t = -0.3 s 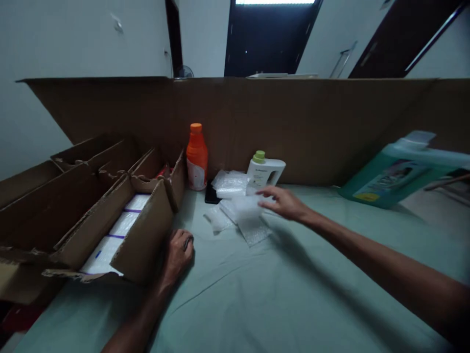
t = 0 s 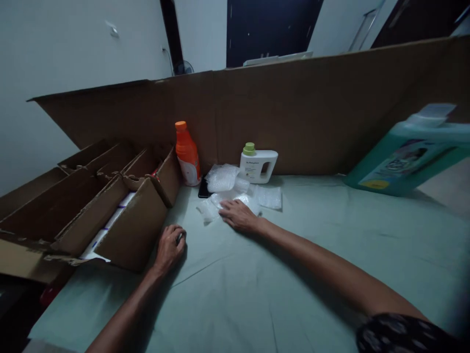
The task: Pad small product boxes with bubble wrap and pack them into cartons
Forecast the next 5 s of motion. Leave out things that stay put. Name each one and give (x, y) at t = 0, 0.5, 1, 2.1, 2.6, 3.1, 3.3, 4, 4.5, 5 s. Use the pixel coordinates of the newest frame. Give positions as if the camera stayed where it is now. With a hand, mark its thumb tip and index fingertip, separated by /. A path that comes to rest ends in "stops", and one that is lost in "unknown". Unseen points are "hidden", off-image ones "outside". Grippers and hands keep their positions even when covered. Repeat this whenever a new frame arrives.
open carton of white and purple packs: (114, 224) (114, 224) (114, 224) (208, 261) (243, 240) (234, 238) (238, 236) (246, 200) (257, 198) (260, 200)
clear bubble wrap sheet: (236, 204) (252, 208) (248, 197) (257, 198) (257, 189) (329, 215) (346, 236) stops
left hand: (182, 238)/(187, 236) (219, 246)/(218, 229) (159, 248)/(133, 233) (188, 305)/(173, 283) (226, 278)/(215, 263) (226, 278)/(213, 262) (228, 279)/(213, 259) (230, 230)/(227, 221) (227, 231)/(224, 214) (205, 201)/(200, 193)
right hand: (223, 219)/(219, 214) (252, 220)/(248, 204) (250, 201)/(249, 184) (270, 285)/(254, 260) (274, 202)/(268, 196) (355, 200)/(352, 198) (375, 238)/(368, 226) (280, 229)/(279, 219) (280, 226)/(280, 219) (287, 227)/(284, 218)

